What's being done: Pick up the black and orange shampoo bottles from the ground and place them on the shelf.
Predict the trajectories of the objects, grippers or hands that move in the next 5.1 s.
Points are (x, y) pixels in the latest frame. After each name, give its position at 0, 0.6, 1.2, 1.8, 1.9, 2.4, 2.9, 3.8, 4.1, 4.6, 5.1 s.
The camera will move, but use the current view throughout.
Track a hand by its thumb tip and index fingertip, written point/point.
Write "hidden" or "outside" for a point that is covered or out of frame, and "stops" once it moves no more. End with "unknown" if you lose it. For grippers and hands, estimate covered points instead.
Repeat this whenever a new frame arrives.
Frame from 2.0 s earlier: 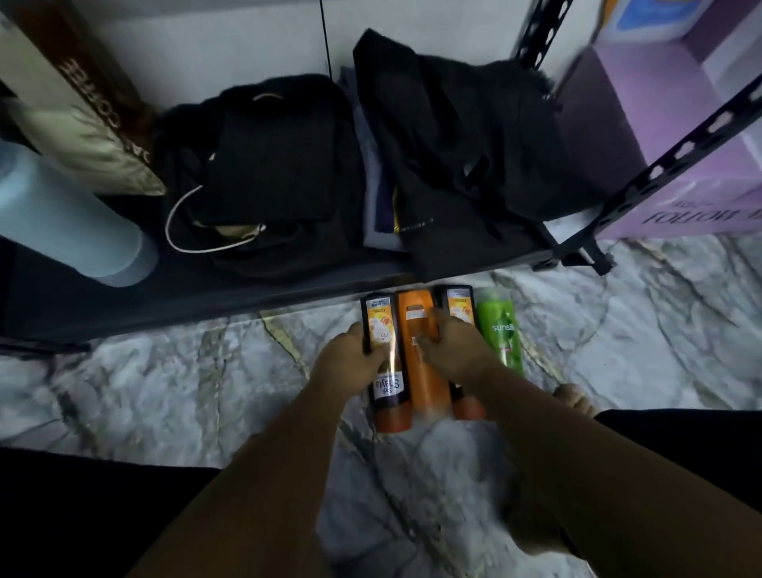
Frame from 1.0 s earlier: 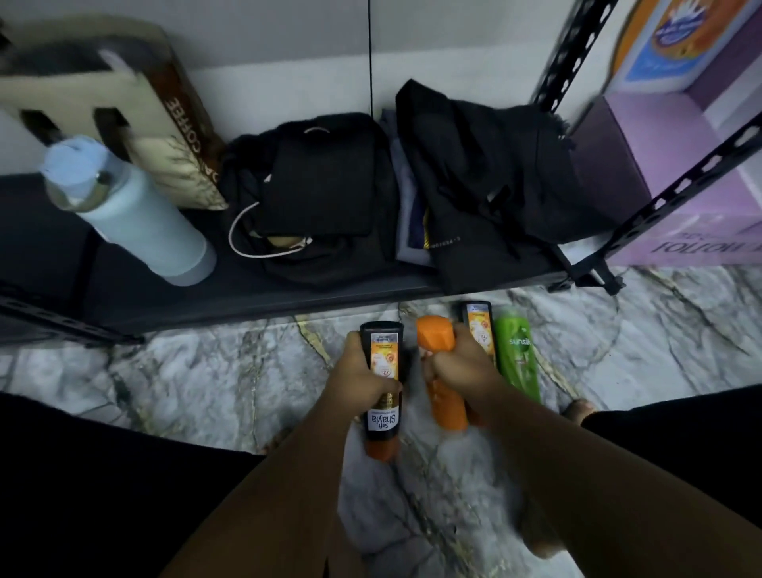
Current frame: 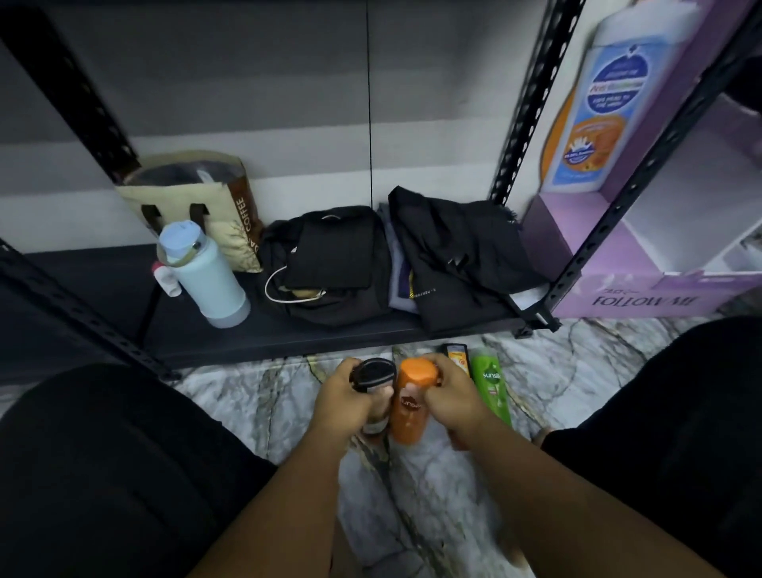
black shampoo bottle with orange cap: (374, 393) (338, 60) hidden outside outside outside outside outside outside outside outside
orange Sunsilk bottle: (412, 399) (455, 74) outside outside outside outside outside outside outside outside outside
left hand: (387, 394)/(377, 376) (362, 43)/(340, 9) unknown
right hand: (408, 395)/(412, 369) outside unknown

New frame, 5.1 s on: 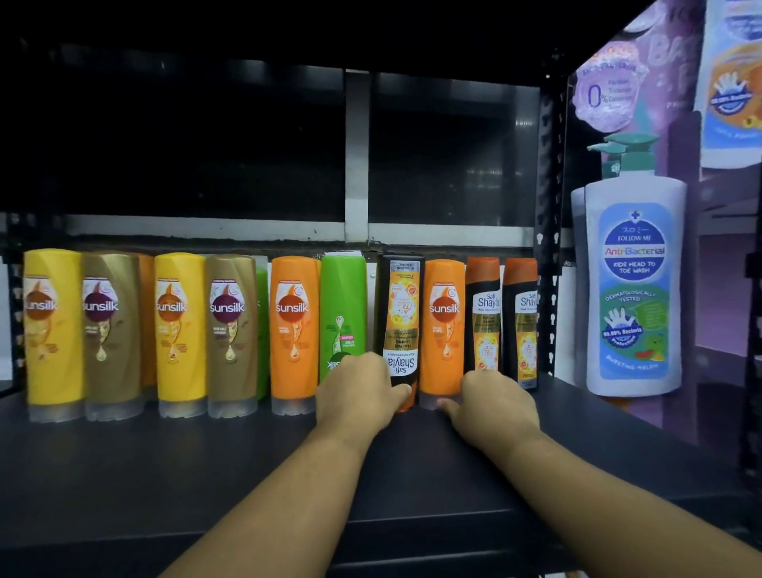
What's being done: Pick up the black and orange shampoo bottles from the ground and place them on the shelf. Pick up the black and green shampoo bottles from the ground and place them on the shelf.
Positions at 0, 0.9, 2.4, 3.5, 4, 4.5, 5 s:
black shampoo bottle with orange cap: hidden hidden outside outside outside (502, 468) (475, 368)
green Sunsilk bottle: hidden hidden outside outside outside (590, 447) (549, 374)
left hand: (408, 382)/(380, 390) outside outside outside outside (534, 327)/(482, 296) (502, 267)/(438, 244)
right hand: (438, 397)/(466, 404) outside outside outside outside (582, 322)/(573, 301) (543, 283)/(544, 263)

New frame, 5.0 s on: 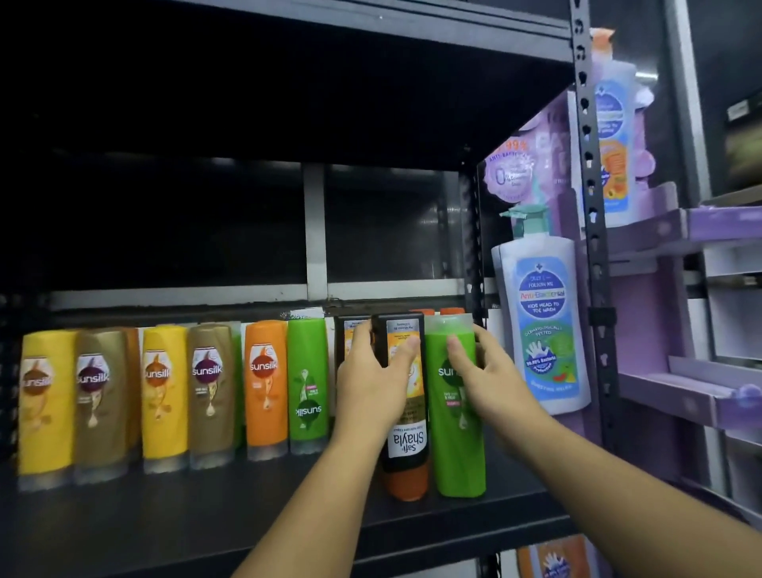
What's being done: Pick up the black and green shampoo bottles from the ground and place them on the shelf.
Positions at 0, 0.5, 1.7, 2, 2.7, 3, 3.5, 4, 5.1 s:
black shampoo bottle with orange cap: (404, 405) (421, 401) (442, 375) (439, 372) (436, 370) stops
green Sunsilk bottle: (455, 405) (462, 396) (476, 372) (474, 370) (469, 369) stops
left hand: (415, 332)/(375, 314) (440, 377)/(395, 336) (454, 409)/(428, 373) (451, 404)/(427, 378) (439, 407)/(425, 399) (438, 406)/(425, 404) (434, 407)/(420, 409) (435, 406)/(424, 412) (278, 500)/(270, 487)
right hand: (445, 341)/(449, 325) (451, 445)/(463, 415) (473, 419)/(485, 384) (480, 423)/(486, 392) (474, 421)/(485, 401) (471, 418)/(483, 407) (471, 412)/(485, 405) (470, 407)/(480, 413) (320, 497)/(335, 472)

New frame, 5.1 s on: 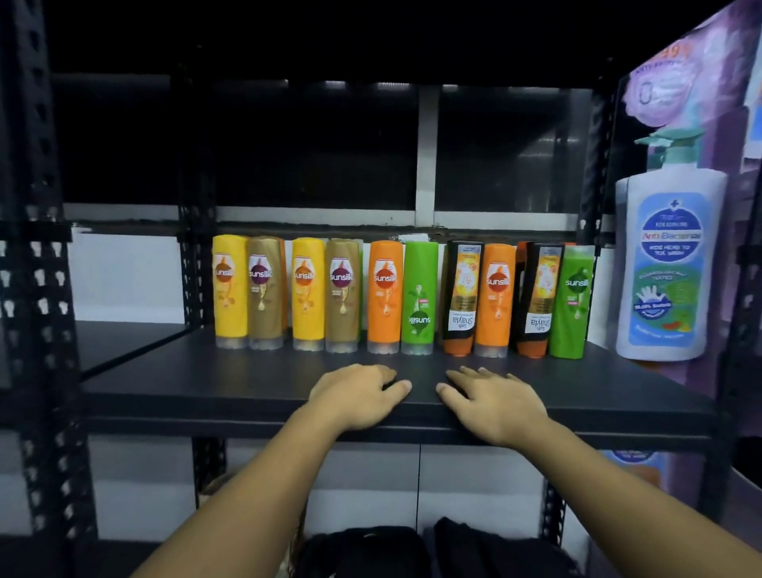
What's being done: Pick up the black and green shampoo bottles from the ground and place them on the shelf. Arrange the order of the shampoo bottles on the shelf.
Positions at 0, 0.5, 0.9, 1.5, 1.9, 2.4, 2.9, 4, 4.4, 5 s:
left hand: (410, 377)/(397, 371) (404, 377)/(395, 384) (396, 379)/(396, 389) (421, 387)/(406, 385) (477, 373)/(453, 385) (430, 432)/(432, 448) (384, 380)/(378, 393) (362, 333)/(357, 338) (460, 265)/(430, 280) (386, 88)/(379, 121)
right hand: (441, 382)/(447, 369) (446, 383)/(446, 373) (449, 385)/(445, 378) (477, 382)/(462, 385) (583, 341)/(541, 397) (614, 432)/(577, 439) (533, 400)/(512, 404) (458, 321)/(461, 377) (547, 227)/(514, 289) (453, 35)/(444, 96)

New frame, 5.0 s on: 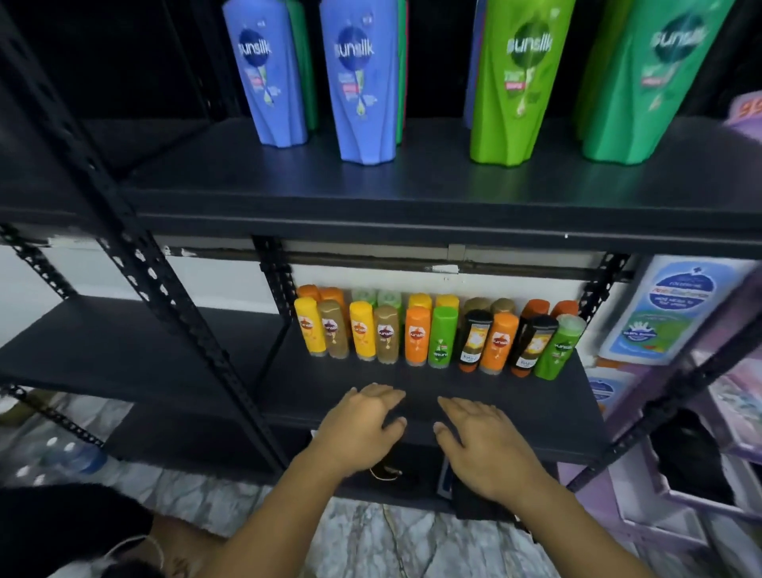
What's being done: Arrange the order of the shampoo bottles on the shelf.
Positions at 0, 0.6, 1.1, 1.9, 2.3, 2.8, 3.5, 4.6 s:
blue Sunsilk pump bottle: (267, 69) (267, 69) (267, 69) (267, 69) (282, 82) (286, 83) (355, 87) (421, 69)
left hand: (403, 414)/(402, 383) (331, 238)/(341, 221) (293, 164)/(287, 155) (281, 108)/(238, 92) (291, 107)/(263, 84) (297, 113)/(270, 86) (304, 148)/(315, 142) (305, 154)/(311, 147)
right hand: (436, 421)/(440, 391) (392, 248)/(396, 234) (328, 166)/(342, 157) (300, 159)/(311, 149) (297, 157)/(316, 158) (315, 145)/(328, 131) (321, 110)/(369, 52) (394, 123)/(431, 112)

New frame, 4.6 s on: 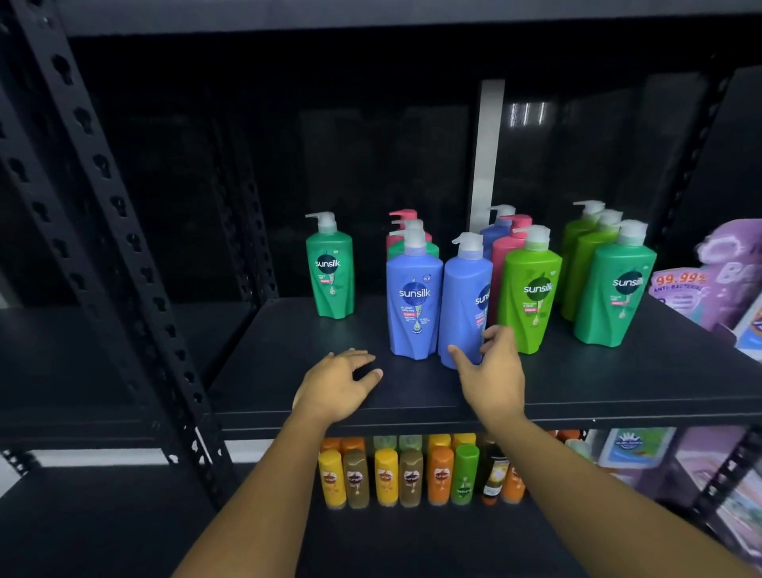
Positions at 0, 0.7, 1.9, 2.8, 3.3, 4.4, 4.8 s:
teal green Sunsilk pump bottle: (396, 251) (396, 251) (398, 283) (391, 290) (347, 304) (329, 292) (329, 288)
left hand: (377, 369)/(372, 353) (373, 362)/(372, 344) (403, 301)/(395, 282) (390, 310)/(388, 287) (359, 333)/(331, 300) (337, 329)/(316, 297) (339, 324)/(321, 301)
right hand: (453, 349)/(482, 342) (395, 392)/(393, 364) (393, 391)/(384, 362) stops

